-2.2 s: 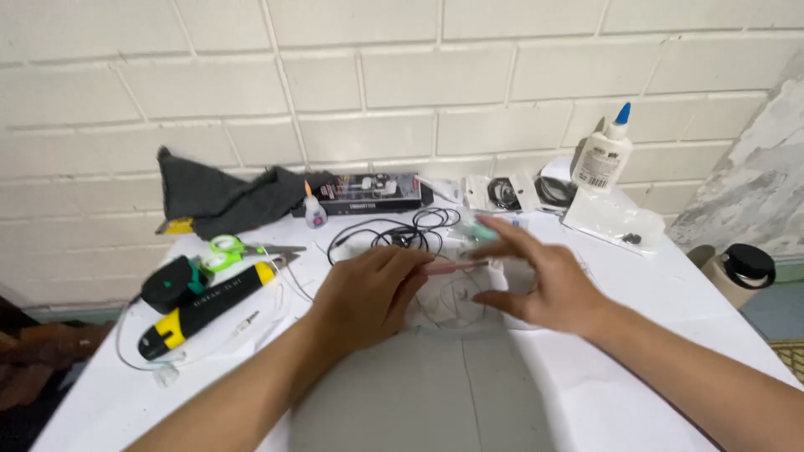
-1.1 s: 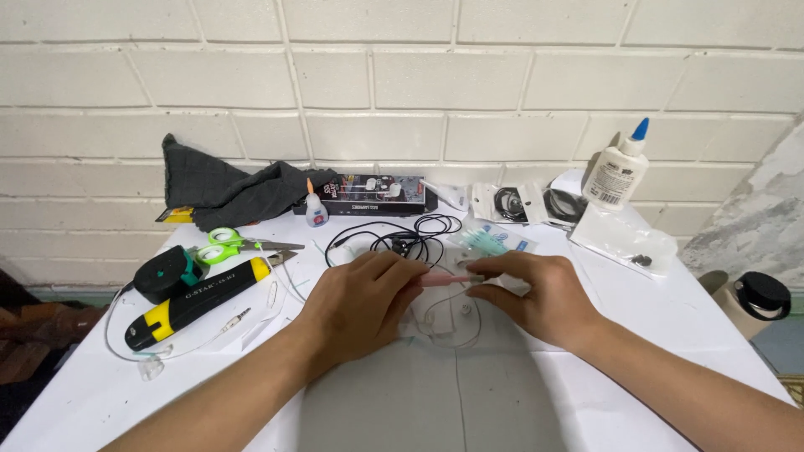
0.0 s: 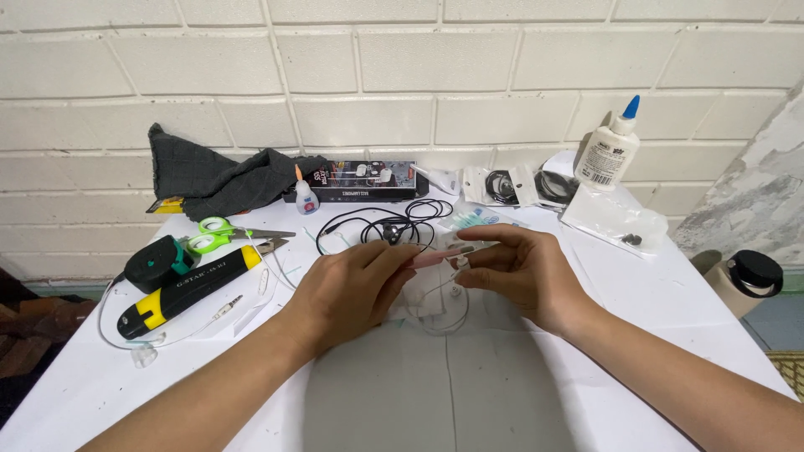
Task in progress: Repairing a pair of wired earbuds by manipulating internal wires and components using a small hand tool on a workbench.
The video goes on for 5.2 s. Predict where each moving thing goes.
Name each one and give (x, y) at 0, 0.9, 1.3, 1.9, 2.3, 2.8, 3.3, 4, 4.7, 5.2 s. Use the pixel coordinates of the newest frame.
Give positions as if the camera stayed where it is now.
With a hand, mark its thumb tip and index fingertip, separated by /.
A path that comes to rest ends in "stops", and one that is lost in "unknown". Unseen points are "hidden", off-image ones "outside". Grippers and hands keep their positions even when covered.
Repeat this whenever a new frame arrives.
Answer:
right hand: (460, 281)/(457, 236) (462, 272)/(460, 230) (470, 270)/(467, 227) (464, 270)/(465, 225) (463, 266)/(465, 222) (466, 270)/(465, 226) (466, 271)/(464, 226) (467, 272)/(463, 245) (468, 270)/(459, 248) (465, 280)/(457, 254)

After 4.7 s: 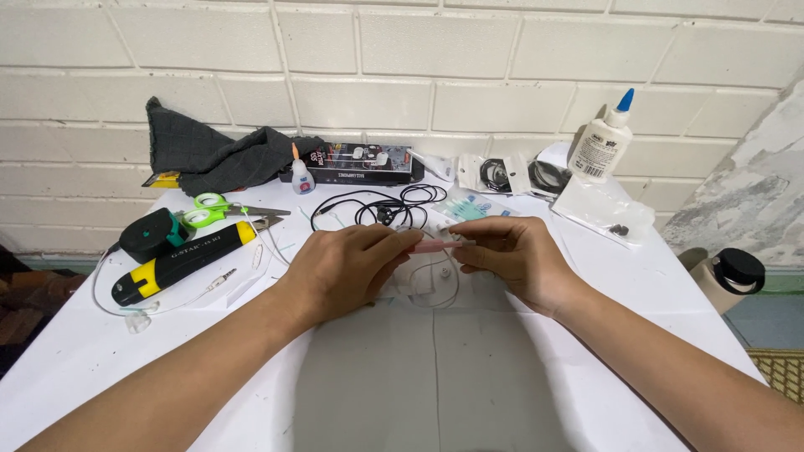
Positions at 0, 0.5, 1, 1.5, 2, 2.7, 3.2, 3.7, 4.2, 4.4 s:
right hand: (459, 254)/(451, 233) (455, 264)/(449, 239) (455, 260)/(446, 235) (446, 265)/(435, 239) (456, 267)/(444, 232) (456, 269)/(443, 227) stops

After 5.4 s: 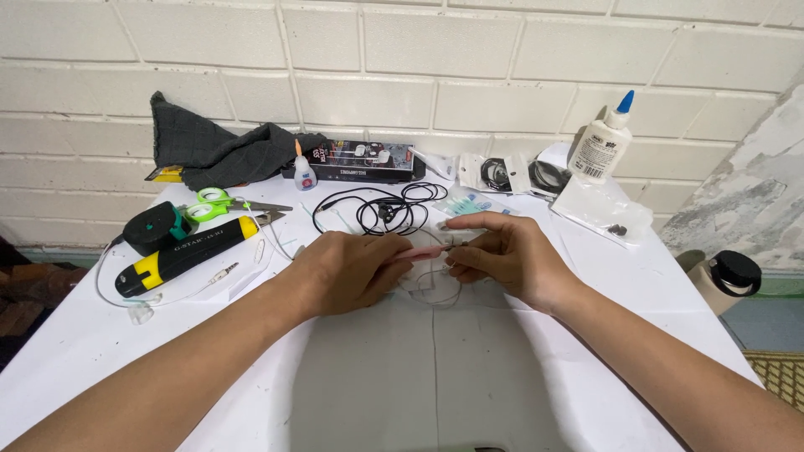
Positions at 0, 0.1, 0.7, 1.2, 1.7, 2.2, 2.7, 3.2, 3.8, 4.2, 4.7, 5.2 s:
pink craft knife: (418, 254) (417, 252) (426, 256) (426, 243) (429, 250) (431, 253) (430, 243) (432, 250) (431, 243) (431, 248) (429, 241) (431, 252)
left hand: (402, 262)/(404, 257) (402, 260)/(404, 256) (401, 264)/(419, 249) (398, 255)/(423, 238) (398, 259)/(422, 245) (401, 261)/(426, 251) (400, 255)/(417, 245) (401, 256)/(424, 246) (397, 256)/(422, 241) (395, 259)/(425, 243) (395, 254)/(422, 236) (397, 263)/(427, 246)
right hand: (454, 259)/(443, 229) (455, 260)/(443, 228) (455, 263)/(444, 230) (453, 263)/(442, 236) (452, 262)/(443, 237) (453, 262)/(446, 244) stops

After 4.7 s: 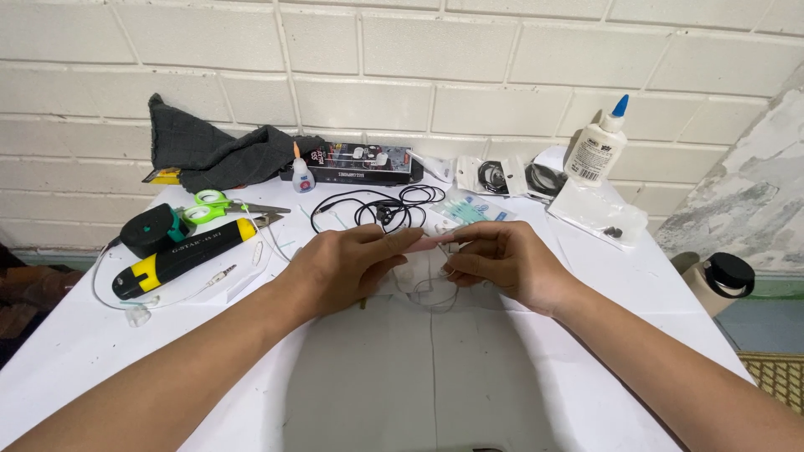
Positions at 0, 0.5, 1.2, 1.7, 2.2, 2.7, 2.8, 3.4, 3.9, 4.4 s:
right hand: (448, 262)/(441, 246) (451, 261)/(443, 246) (452, 259)/(442, 246) (451, 259)/(442, 242) (457, 255)/(447, 241) (456, 254)/(447, 242) (456, 254)/(446, 241) (454, 262)/(449, 245) (449, 266)/(442, 247) (452, 278)/(453, 258)

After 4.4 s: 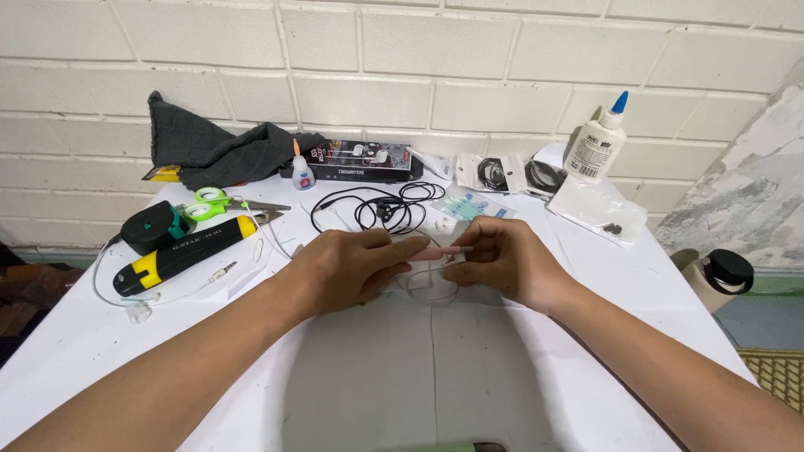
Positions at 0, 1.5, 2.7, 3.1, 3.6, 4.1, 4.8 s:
pink craft knife: (428, 254) (432, 249) (495, 213) (497, 211) (446, 177) (444, 196) (454, 205)
white wired earbuds: (436, 271) (440, 268) (486, 238) (482, 235) (448, 223) (446, 232) (448, 232)
left hand: (399, 263)/(427, 248) (409, 265)/(430, 238) (469, 220)/(484, 206) (470, 225)/(477, 214) (424, 191)/(444, 168) (423, 209)/(445, 186) (425, 215)/(453, 193)
right hand: (452, 275)/(452, 256) (452, 270)/(456, 249) (513, 222)/(512, 198) (516, 221)/(516, 199) (475, 173)/(474, 166) (476, 195)/(473, 186) (468, 209)/(467, 194)

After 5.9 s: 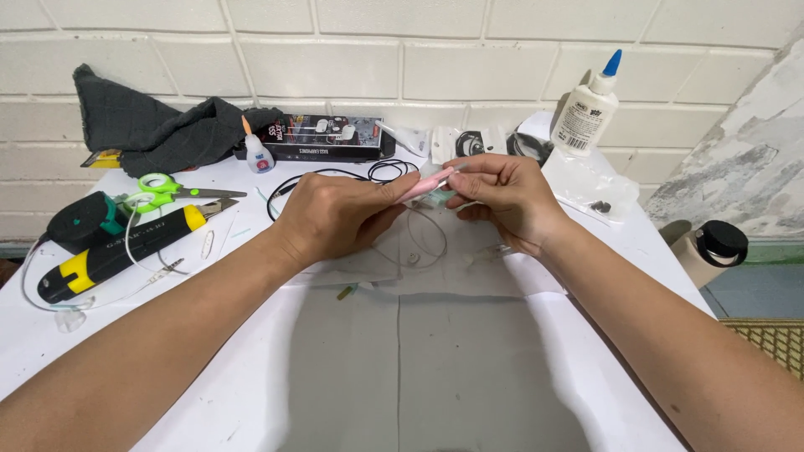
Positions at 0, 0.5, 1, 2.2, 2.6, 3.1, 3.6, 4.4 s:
right hand: (451, 176)/(446, 170) (452, 177)/(449, 168) (454, 177)/(451, 168) (443, 195)/(441, 177) (447, 195)/(446, 180) (442, 194)/(439, 176) (446, 193)/(445, 176) (450, 189)/(449, 176)

